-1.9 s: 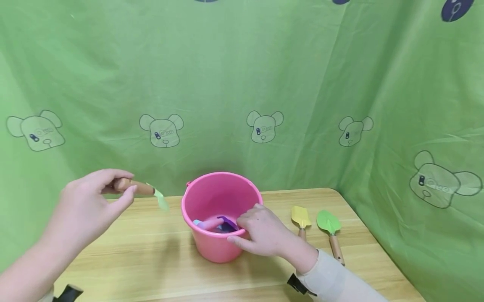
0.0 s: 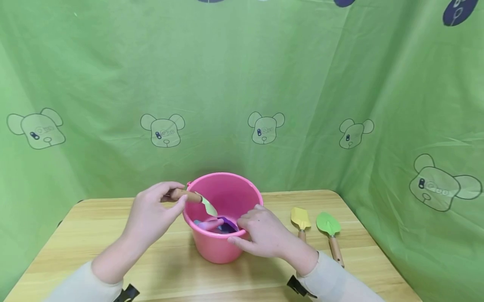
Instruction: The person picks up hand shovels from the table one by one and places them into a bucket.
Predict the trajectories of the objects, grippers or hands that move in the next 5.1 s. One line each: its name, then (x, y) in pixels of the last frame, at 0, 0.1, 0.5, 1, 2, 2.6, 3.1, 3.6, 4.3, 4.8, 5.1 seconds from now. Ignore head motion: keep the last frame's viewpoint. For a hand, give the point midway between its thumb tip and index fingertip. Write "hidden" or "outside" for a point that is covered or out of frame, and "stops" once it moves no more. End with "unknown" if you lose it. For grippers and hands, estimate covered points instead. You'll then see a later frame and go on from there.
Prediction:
pale green shovel with wooden handle: (197, 198) (198, 198) (202, 202) (208, 204) (215, 211) (218, 214) (219, 215) (219, 215) (218, 215) stops
left hand: (197, 192) (198, 193) (203, 195) (211, 199) (222, 209) (223, 213) (227, 217) (226, 214) (227, 214) (222, 212) (222, 212)

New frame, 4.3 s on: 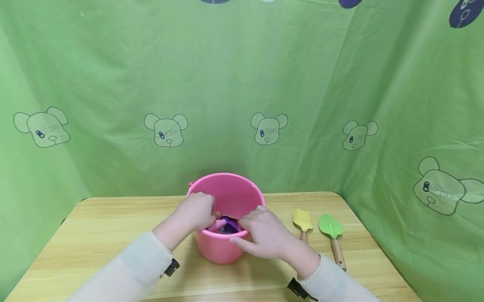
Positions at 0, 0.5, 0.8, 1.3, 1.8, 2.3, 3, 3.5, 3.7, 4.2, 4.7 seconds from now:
left hand: (229, 215) (225, 212) (225, 212) (225, 212) (227, 203) (230, 213) (233, 235) stops

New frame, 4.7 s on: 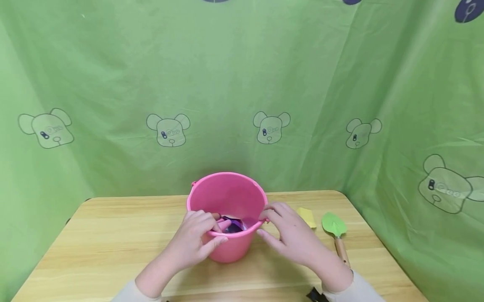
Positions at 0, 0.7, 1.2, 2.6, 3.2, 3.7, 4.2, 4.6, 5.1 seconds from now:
yellow shovel with wooden handle: (309, 226) (309, 226) (309, 226) (303, 227) (294, 224) (284, 234) (283, 233) (284, 235) (282, 238)
right hand: (269, 223) (300, 235) (310, 249) (307, 248) (297, 239) (293, 235) (291, 229) (290, 226) (290, 223)

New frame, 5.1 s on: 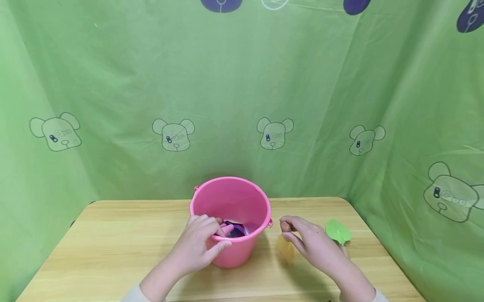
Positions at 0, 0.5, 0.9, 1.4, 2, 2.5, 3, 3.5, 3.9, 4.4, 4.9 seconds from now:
yellow shovel with wooden handle: (287, 237) (289, 230) (293, 220) (296, 207) (293, 195) (276, 198) (261, 201) (253, 210) (245, 214) (241, 216) (238, 215)
right hand: (293, 229) (300, 220) (308, 212) (316, 203) (318, 199) (301, 203) (282, 202) (264, 205) (255, 209) (249, 213) (246, 214)

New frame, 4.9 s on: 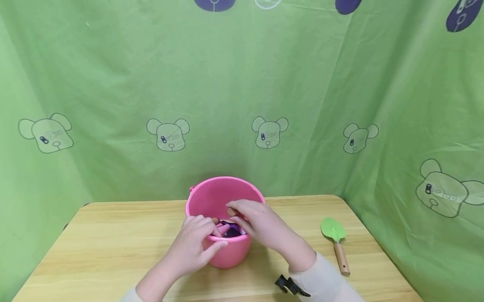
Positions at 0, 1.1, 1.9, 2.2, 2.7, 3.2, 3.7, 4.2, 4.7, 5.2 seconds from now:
yellow shovel with wooden handle: (234, 215) (232, 223) (230, 233) (230, 235) (230, 234) (231, 234) (238, 231) stops
right hand: (241, 213) (239, 226) (239, 234) (240, 235) (240, 235) (239, 234) (245, 224) (250, 219) (265, 218) (281, 217)

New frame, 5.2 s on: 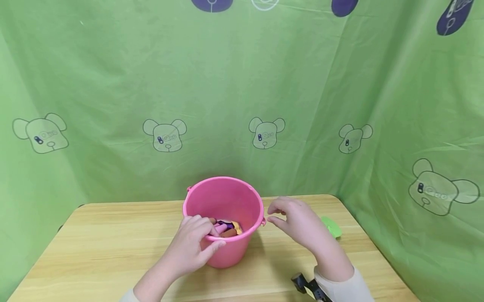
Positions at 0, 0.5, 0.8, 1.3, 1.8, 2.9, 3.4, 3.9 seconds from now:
right hand: (278, 216) (293, 219) (300, 222) (318, 230) (329, 236) (345, 247) (343, 252) (349, 246)

